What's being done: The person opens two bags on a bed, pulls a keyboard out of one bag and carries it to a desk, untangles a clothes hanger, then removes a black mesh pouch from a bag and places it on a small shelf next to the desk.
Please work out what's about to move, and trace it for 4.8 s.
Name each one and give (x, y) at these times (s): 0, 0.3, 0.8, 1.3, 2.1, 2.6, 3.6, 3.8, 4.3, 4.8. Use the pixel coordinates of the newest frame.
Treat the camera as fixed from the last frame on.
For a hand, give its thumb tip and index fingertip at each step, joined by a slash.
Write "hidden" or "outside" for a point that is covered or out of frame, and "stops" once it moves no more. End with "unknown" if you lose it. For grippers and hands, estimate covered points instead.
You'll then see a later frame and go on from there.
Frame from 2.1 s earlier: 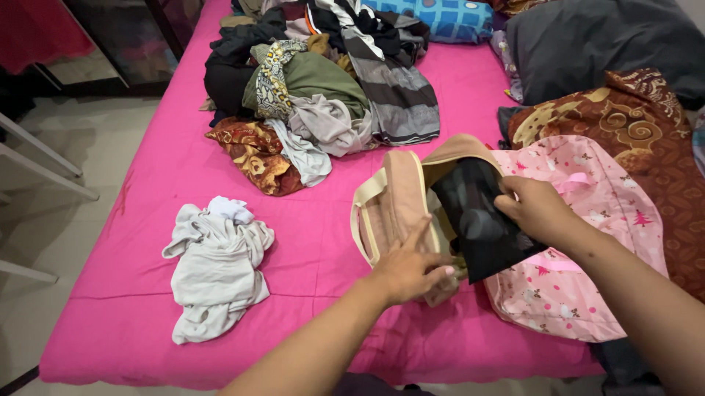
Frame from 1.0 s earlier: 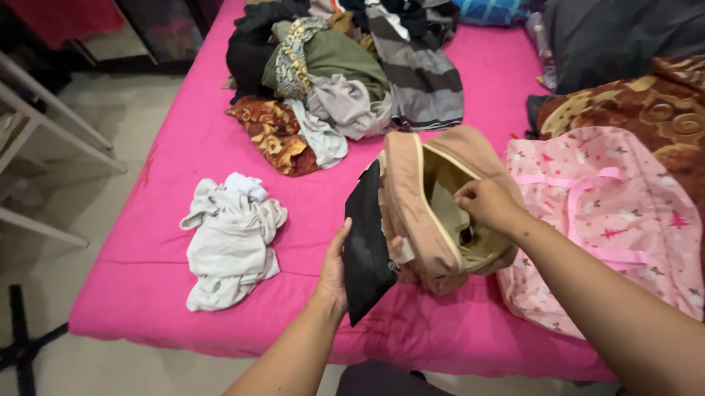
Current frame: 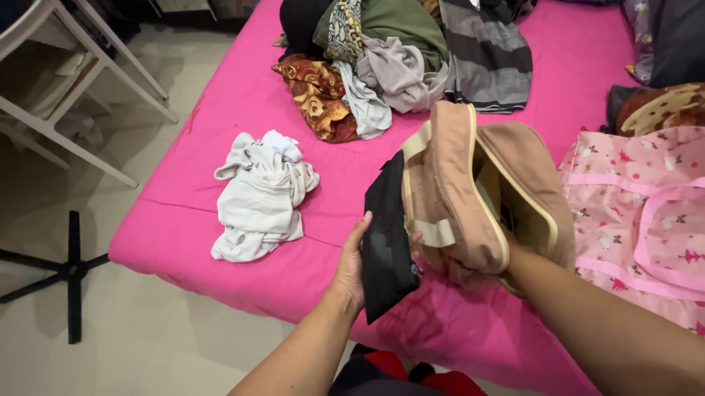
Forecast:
black mesh pouch: (388, 242) (395, 238) (477, 216) (404, 236) (399, 238) (400, 242) (411, 241) (410, 236) (380, 210) (275, 216)
tan zippered bag: (485, 198) (490, 199) (516, 214) (495, 222) (486, 211) (500, 204) (475, 207) stops
pink comb: hidden hidden hidden hidden hidden hidden (471, 218) (484, 208) (466, 154) (345, 147)
small white jar: hidden hidden hidden hidden hidden hidden (410, 252) (411, 249) (379, 224) (272, 224)
left hand: (366, 211)/(403, 220) (373, 208)/(420, 223) (453, 187)/(486, 200) (386, 217)/(413, 221) (378, 220)/(409, 224) (379, 226)/(421, 224) (389, 218)/(418, 224) (389, 213)/(420, 219) (352, 186)/(386, 187) (241, 201)/(275, 195)
right hand: (442, 229)/(439, 220) (452, 229)/(447, 221) (467, 257)/(457, 251) (500, 259)/(492, 255) (446, 241)/(454, 239) (441, 270)/(446, 268) (502, 225)/(498, 219) (544, 217)/(521, 206) (520, 205)/(498, 198) (407, 180)/(388, 184)

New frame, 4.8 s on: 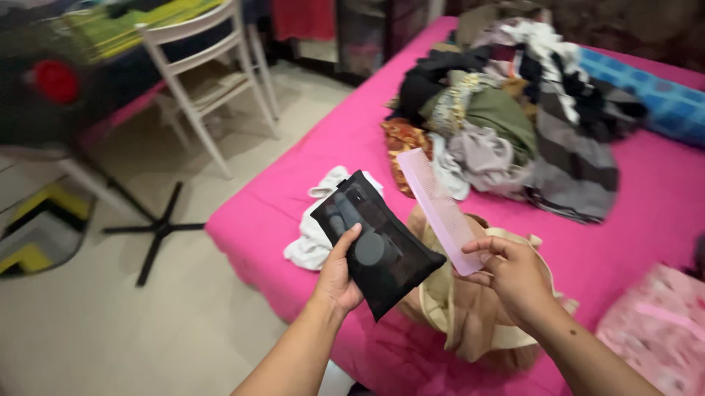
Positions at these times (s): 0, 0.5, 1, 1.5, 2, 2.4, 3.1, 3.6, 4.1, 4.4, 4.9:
black mesh pouch: (374, 244) (262, 242) (131, 224) outside outside (13, 101) (89, 63) (89, 50) (100, 47) (108, 39) (124, 8)
pink comb: (439, 211) (330, 184) (203, 182) (127, 196) (128, 148) (119, 86) (176, 43) (180, 43) (167, 55) (168, 42) (181, 9)
small white jar: (370, 249) (256, 249) (125, 234) outside outside (13, 103) (88, 67) (88, 50) (99, 46) (108, 39) (124, 8)
white cosmetic tube: (346, 209) (222, 218) (79, 199) outside outside outside (49, 42) (62, 24) (79, 25) (87, 18) outside
left hand: (357, 225)/(378, 229) (234, 229)/(263, 226) (91, 213)/(133, 208) outside outside outside/(6, 87) (62, 51)/(82, 55) (68, 31)/(88, 39) (83, 30)/(104, 37) (91, 22)/(111, 29) outside
right hand: (482, 253)/(465, 251) (379, 219)/(364, 216) (256, 199)/(245, 205) (164, 187)/(154, 193) (152, 130)/(145, 134) (136, 68)/(143, 60) (159, 60)/(160, 60) (181, 38)/(181, 44) (162, 54)/(173, 52) (164, 43)/(173, 41) (179, 12)/(183, 8)

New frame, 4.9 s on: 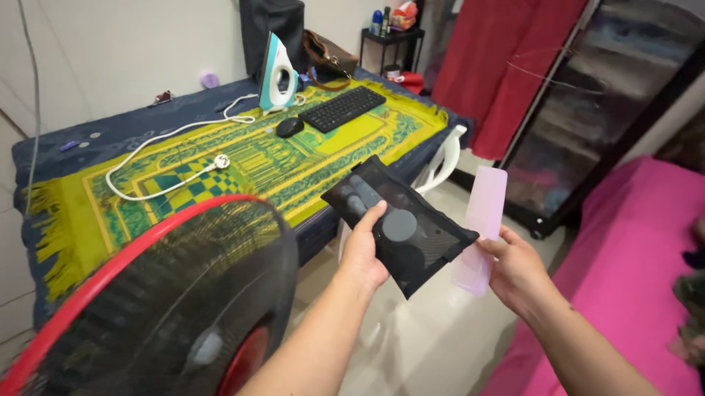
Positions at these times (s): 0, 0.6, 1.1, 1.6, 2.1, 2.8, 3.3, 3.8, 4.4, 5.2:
black mesh pouch: (399, 224) (473, 166) (532, 144) (522, 101) (502, 85) (496, 70) (468, 59) (436, 44) (406, 48) (397, 35)
pink comb: (481, 230) (527, 186) (576, 180) (566, 142) (543, 108) (523, 76) (485, 74) (446, 56) (400, 38) (384, 40)
small white jar: (399, 224) (473, 167) (531, 144) (521, 102) (503, 87) (497, 71) (469, 61) (438, 45) (408, 49) (399, 36)
white cosmetic tube: (365, 190) (448, 137) (513, 115) (508, 78) (490, 65) (482, 55) (455, 46) (423, 31) (392, 38) (384, 26)
left hand: (382, 203)/(393, 204) (463, 147)/(471, 152) (524, 124)/(532, 132) (518, 84)/(523, 92) (500, 70)/(502, 76) (492, 60)/(493, 63) (463, 49)/(464, 53) (433, 34)/(433, 38) (401, 41)/(401, 44) (392, 28)/(389, 32)
right hand: (482, 239)/(479, 224) (540, 186)/(530, 182) (585, 175)/(580, 174) (575, 133)/(568, 132) (555, 93)/(546, 105) (533, 72)/(524, 78) (493, 72)/(490, 69) (456, 52)/(452, 51) (410, 34)/(407, 33) (386, 37)/(382, 38)

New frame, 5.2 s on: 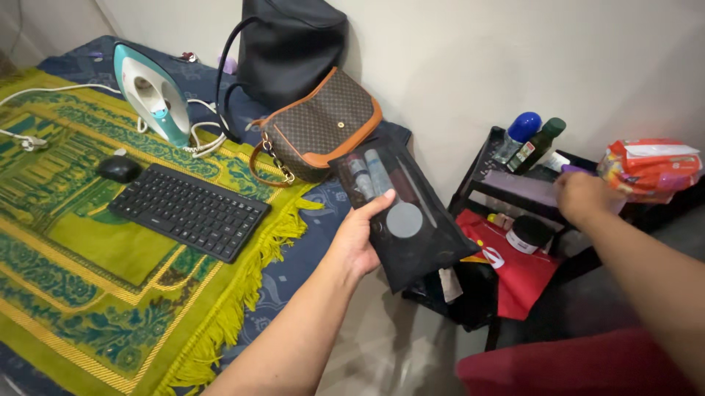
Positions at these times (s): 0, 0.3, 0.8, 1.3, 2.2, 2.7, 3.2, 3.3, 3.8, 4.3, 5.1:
black mesh pouch: (402, 213) (417, 208) (416, 205) (348, 202) (288, 199) (284, 197) (354, 208) (364, 209) (393, 220) (411, 213) (420, 237)
pink comb: (540, 191) (539, 193) (537, 187) (564, 189) stops
small white jar: (404, 220) (428, 211) (429, 218) (351, 228) (214, 236) (231, 224) hidden hidden hidden (356, 256) (381, 288)
white cosmetic tube: (377, 172) (392, 166) (389, 162) (322, 160) hidden hidden hidden hidden hidden hidden hidden
left hand: (391, 192)/(395, 191) (408, 187)/(409, 185) (404, 184)/(405, 179) (339, 182)/(342, 174) (253, 201)/(284, 199) (265, 186)/(302, 188) (334, 200)/(365, 209) (341, 205)/(372, 216) (357, 217)/(395, 229) (383, 197)/(429, 214) (397, 206)/(447, 226)
right hand: (560, 189)/(557, 185) (565, 195)/(554, 186) (543, 180)/(537, 164) (377, 154)/(375, 173) (294, 151)/(302, 156) (327, 193)/(319, 193) (394, 188)/(388, 180) (410, 172)/(405, 165) (452, 142)/(461, 128) (418, 256)/(409, 199) (437, 264)/(452, 222)

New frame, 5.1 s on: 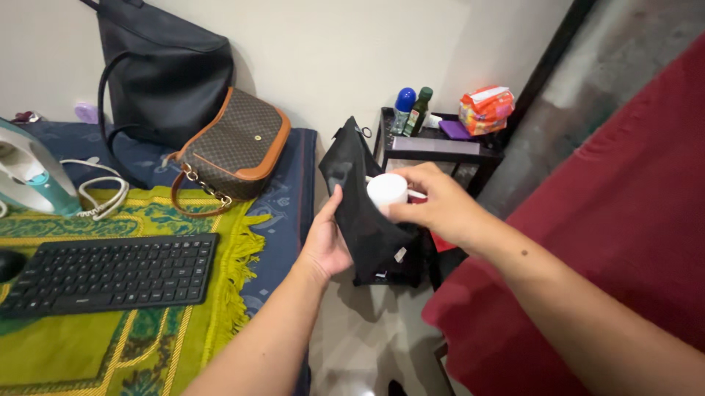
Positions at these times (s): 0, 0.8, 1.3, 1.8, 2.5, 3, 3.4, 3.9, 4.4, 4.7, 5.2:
black mesh pouch: (361, 204) (367, 157) (364, 147) (366, 143) (366, 136) (342, 140) (336, 158) (345, 167) (368, 164) (371, 164) (354, 164)
small white jar: (388, 191) (434, 115) (425, 119) stops
white cosmetic tube: hidden hidden hidden hidden hidden (345, 87) (329, 98) (337, 111) (358, 109) (388, 71) (394, 88)
left hand: (336, 185)/(377, 188) (339, 149)/(370, 153) (339, 141)/(366, 143) (341, 137)/(368, 140) (328, 133)/(364, 130) (315, 134)/(338, 132) (324, 153)/(320, 146) (338, 164)/(323, 157) (359, 162)/(350, 155) (358, 159)/(353, 154) (330, 154)/(339, 155)
right hand: (387, 209)/(383, 178) (430, 129)/(433, 128) (419, 137)/(430, 123) (430, 121)/(430, 115) (435, 82)/(430, 80) (348, 125)/(341, 123) (343, 146)/(334, 145) (354, 160)/(359, 157) (384, 156)/(390, 159) (405, 105)/(407, 110) (407, 98)/(409, 97)

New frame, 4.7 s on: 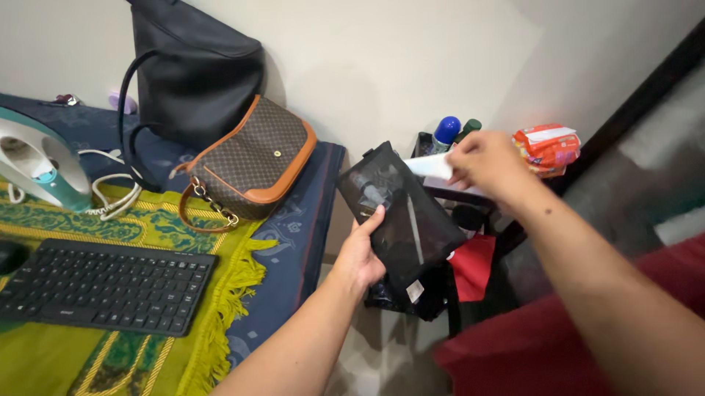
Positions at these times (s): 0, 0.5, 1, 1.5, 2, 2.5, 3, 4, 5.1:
black mesh pouch: (399, 215) (380, 208) (374, 203) (380, 204) (381, 219) (374, 225) (359, 227) (364, 203) (377, 218)
white cosmetic tube: (430, 166) (439, 142) (435, 143) (453, 177) stops
pink lip gloss tube: hidden hidden hidden hidden hidden hidden (393, 187) (432, 160) (433, 161)
left hand: (383, 209)/(380, 198) (354, 195)/(364, 193) (338, 190)/(365, 190) (341, 193)/(374, 195) (338, 204)/(374, 204) (334, 212)/(360, 205) (318, 214)/(357, 213) (327, 195)/(358, 195) (334, 204)/(373, 208)
right hand: (450, 155)/(452, 161) (454, 133)/(456, 132) (445, 141)/(446, 136) (433, 139)/(433, 133) (397, 201)/(384, 195) (365, 225)/(361, 211) (404, 167)/(405, 160) (441, 153)/(433, 146) (384, 173)/(377, 165)

